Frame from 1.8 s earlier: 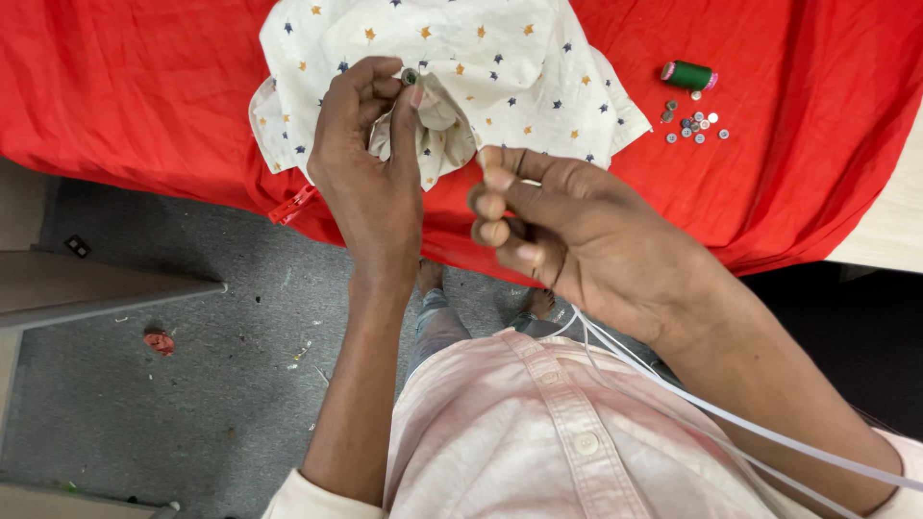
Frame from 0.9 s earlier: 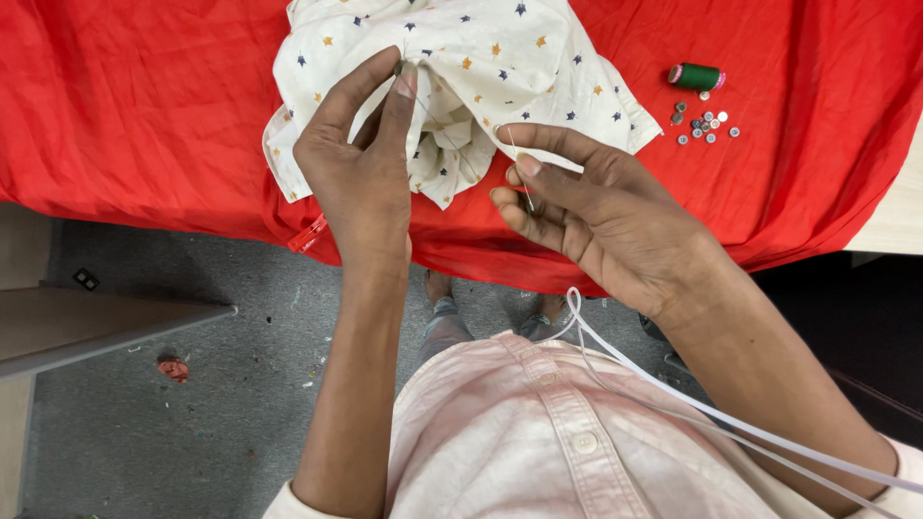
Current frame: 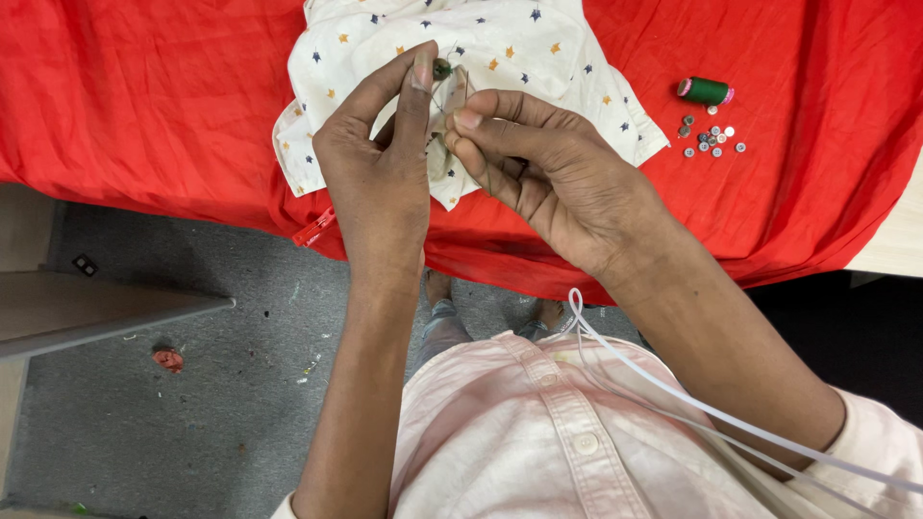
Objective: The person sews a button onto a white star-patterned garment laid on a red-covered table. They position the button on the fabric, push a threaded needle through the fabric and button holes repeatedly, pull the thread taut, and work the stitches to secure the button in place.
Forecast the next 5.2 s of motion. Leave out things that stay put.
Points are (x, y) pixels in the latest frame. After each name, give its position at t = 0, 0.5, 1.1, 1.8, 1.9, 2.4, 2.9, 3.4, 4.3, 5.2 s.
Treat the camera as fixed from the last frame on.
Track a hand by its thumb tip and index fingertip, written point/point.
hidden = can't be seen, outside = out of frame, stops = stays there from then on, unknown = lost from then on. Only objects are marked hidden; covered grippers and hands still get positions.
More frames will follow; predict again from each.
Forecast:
white star-patterned garment: (469, 61) (467, 63) (471, 62) (472, 58) (472, 57) (472, 59) (471, 65) (469, 63) (449, 57) (445, 58)
dark green button: (440, 69) (448, 72) (455, 78) (463, 82) (460, 83) (461, 86) (466, 95) (453, 90) hidden (455, 85)
left hand: (426, 72)/(429, 47) (431, 75)/(439, 54) (438, 81)/(436, 55) (447, 92)/(415, 50) (444, 92)/(413, 52) (447, 94)/(410, 46) (456, 106)/(422, 51) (437, 100)/(407, 55) (456, 119)/(423, 70) (440, 96)/(443, 87)
right hand: (483, 119)/(466, 107) (487, 107)/(464, 103) (493, 109)/(470, 106) (506, 117)/(483, 113) (506, 115)/(483, 114) (510, 118)/(483, 111) (512, 114)/(488, 104) (511, 118)/(480, 119) (490, 81)/(492, 85) (478, 112)/(487, 88)

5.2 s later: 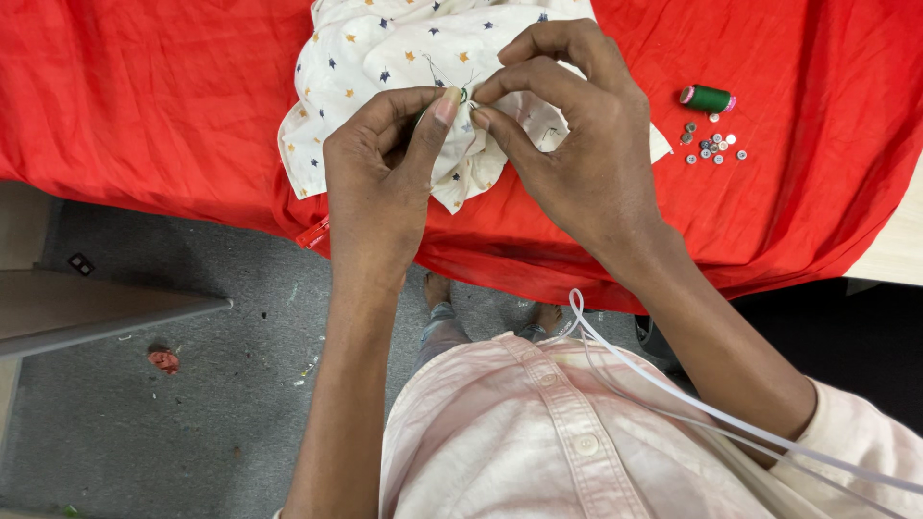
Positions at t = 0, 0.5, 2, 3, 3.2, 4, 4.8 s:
white star-patterned garment: (454, 69) (453, 67) (464, 74) (495, 87) (483, 86) (468, 72) (459, 66)
dark green button: (463, 95) (453, 80) (562, 109) (610, 141) (604, 129) (584, 129) (575, 122)
sewing needle with green thread: hidden hidden (406, 139) (452, 127) (447, 139) (594, 126) (611, 113)
left hand: (448, 106)/(451, 97) (442, 95)/(443, 87) (399, 100)/(410, 114) (445, 103)/(441, 117) (440, 112)/(428, 123) (585, 141)/(593, 107) (580, 141)/(587, 103)
right hand: (485, 122)/(495, 99) (484, 133)/(487, 111) (580, 110)/(580, 120) (639, 140)/(622, 153) (633, 125)/(619, 138) (610, 123)/(597, 135) (587, 123)/(589, 123)

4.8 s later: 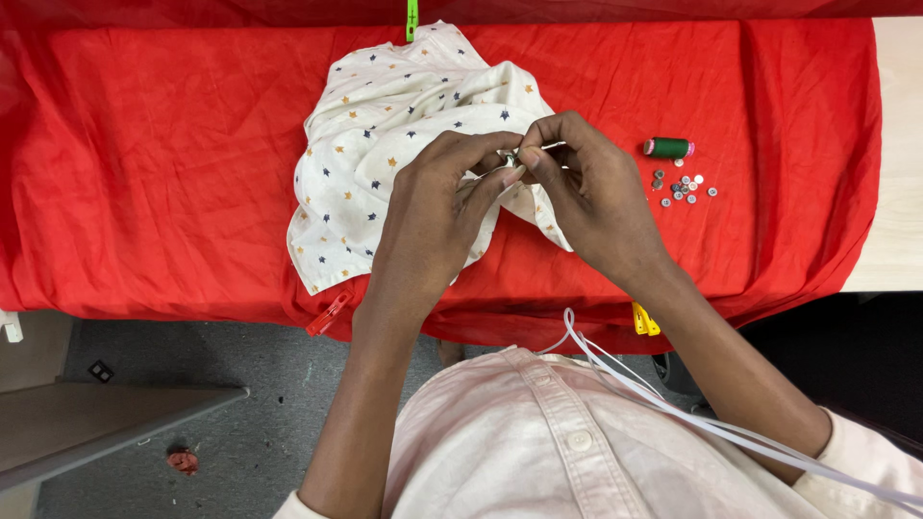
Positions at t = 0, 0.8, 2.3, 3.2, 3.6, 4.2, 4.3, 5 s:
white star-patterned garment: (411, 127) (451, 130) (466, 138) stops
dark green button: (509, 157) (475, 170) hidden hidden hidden hidden hidden hidden
sewing needle with green thread: (545, 147) (654, 108) hidden (660, 243) (686, 226) (645, 242) (641, 235) (694, 226)
left hand: (515, 172)/(518, 142) (484, 181)/(479, 164) (487, 174)/(504, 157) (467, 177)/(464, 152) (484, 194)/(491, 183) (470, 182)/(470, 166) (467, 180)/(449, 162) (469, 198)/(490, 177)
right hand: (527, 157)/(530, 157) (677, 116)/(661, 128) (675, 254)/(665, 257) (680, 255)/(663, 236) (704, 240)/(689, 217) (663, 258)/(637, 218) (661, 255)/(648, 226) (694, 247)/(685, 238)

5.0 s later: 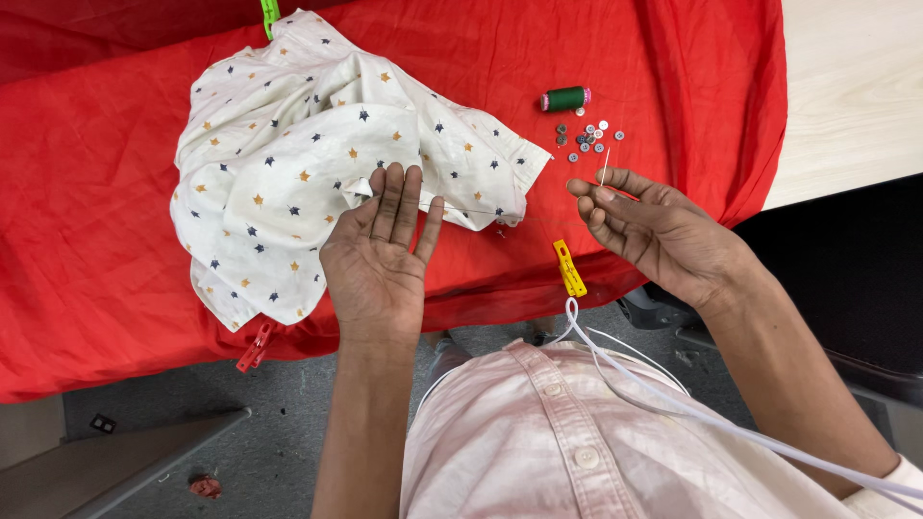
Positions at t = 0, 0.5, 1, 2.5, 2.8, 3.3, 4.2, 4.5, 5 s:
white star-patterned garment: (339, 141) (336, 142) (341, 146) (289, 199) (290, 186) (289, 168) (282, 167) (273, 169) (248, 197)
dark green button: hidden hidden hidden (377, 152) (387, 140) (374, 134) (364, 147) (374, 164) (346, 189)
sewing needle with green thread: (604, 169) (591, 167) (599, 163) (484, 214) (503, 186) (425, 177) (392, 168) (400, 176) (387, 186)
left hand: (363, 206)/(382, 176) (368, 206)/(376, 204) (368, 203)/(379, 187) (363, 174)/(371, 146) (381, 164)/(382, 141) (363, 159)/(376, 140) (355, 169)/(368, 159) (364, 183)/(366, 186) (336, 195)/(337, 181)
right hand: (608, 191)/(599, 182) (599, 188)/(595, 178) (604, 182)/(598, 170) (496, 232)/(498, 226) (508, 201)/(513, 197) (439, 196)/(445, 182) (412, 191)/(416, 184) (409, 190)/(419, 179) (398, 200)/(403, 190)

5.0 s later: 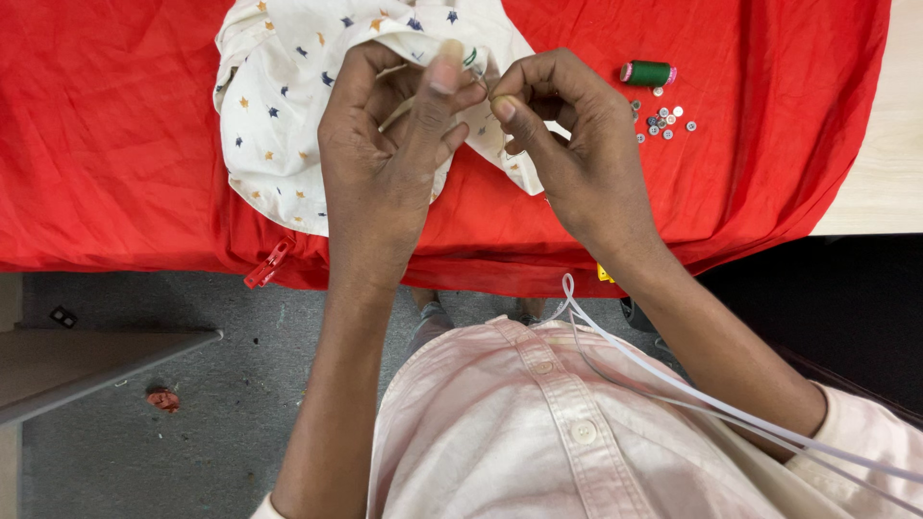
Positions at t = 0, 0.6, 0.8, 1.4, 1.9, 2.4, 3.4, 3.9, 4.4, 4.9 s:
white star-patterned garment: (339, 50) (392, 100) (381, 102) (371, 107) (404, 88) (429, 93) (413, 90) stops
dark green button: (470, 58) (494, 153) (482, 143) (528, 118) (504, 116) (538, 107) (539, 108) (538, 106) (537, 111) (539, 122)
sewing needle with green thread: (485, 88) (514, 174) (532, 190) (582, 178) (595, 148) (578, 141) (536, 123) (535, 120) (534, 126) (538, 135)
left hand: (452, 65)/(441, 60) (410, 138)/(450, 174) (454, 138)/(480, 176) (431, 71)/(484, 39) (479, 116)/(477, 84) (515, 106)/(506, 84) (516, 111)/(509, 89) (514, 107)/(507, 87) (513, 110)/(505, 89) (517, 125)/(509, 105)
right hand: (493, 106)/(498, 99) (529, 197)/(530, 193) (541, 207)/(542, 205) (597, 197)/(604, 195) (609, 161)/(616, 161) (602, 153)/(610, 145) (543, 139)/(549, 135) (543, 138)/(551, 138) (545, 143)/(551, 136) (547, 151)/(554, 148)

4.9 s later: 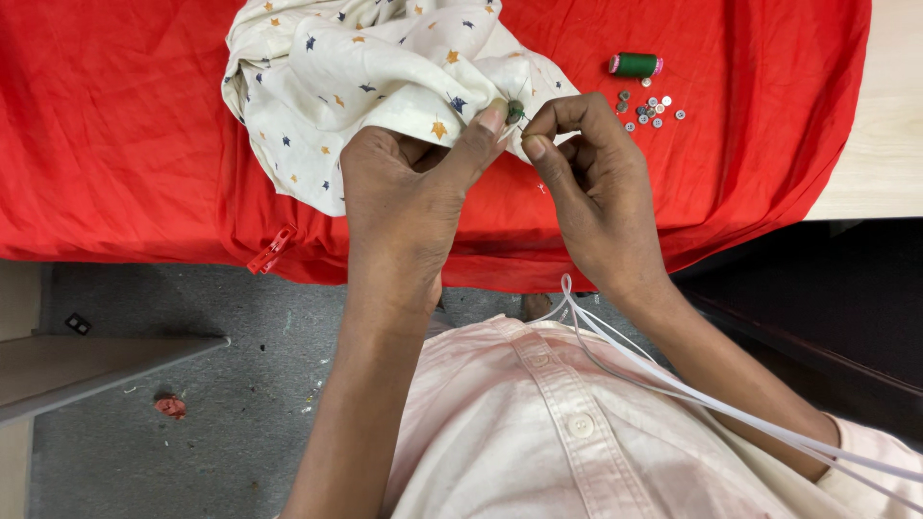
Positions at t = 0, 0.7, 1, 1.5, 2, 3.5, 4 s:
left hand: (494, 116)/(487, 96) (496, 113)/(485, 90) (494, 110)/(484, 86) (496, 112)/(489, 93) (499, 107)/(488, 86) (498, 99)/(491, 84) (506, 101)/(499, 85)
right hand: (530, 143)/(537, 139) (530, 133)/(539, 129) (531, 132)/(538, 127) (530, 131)/(537, 126) (529, 128)/(534, 123) stops

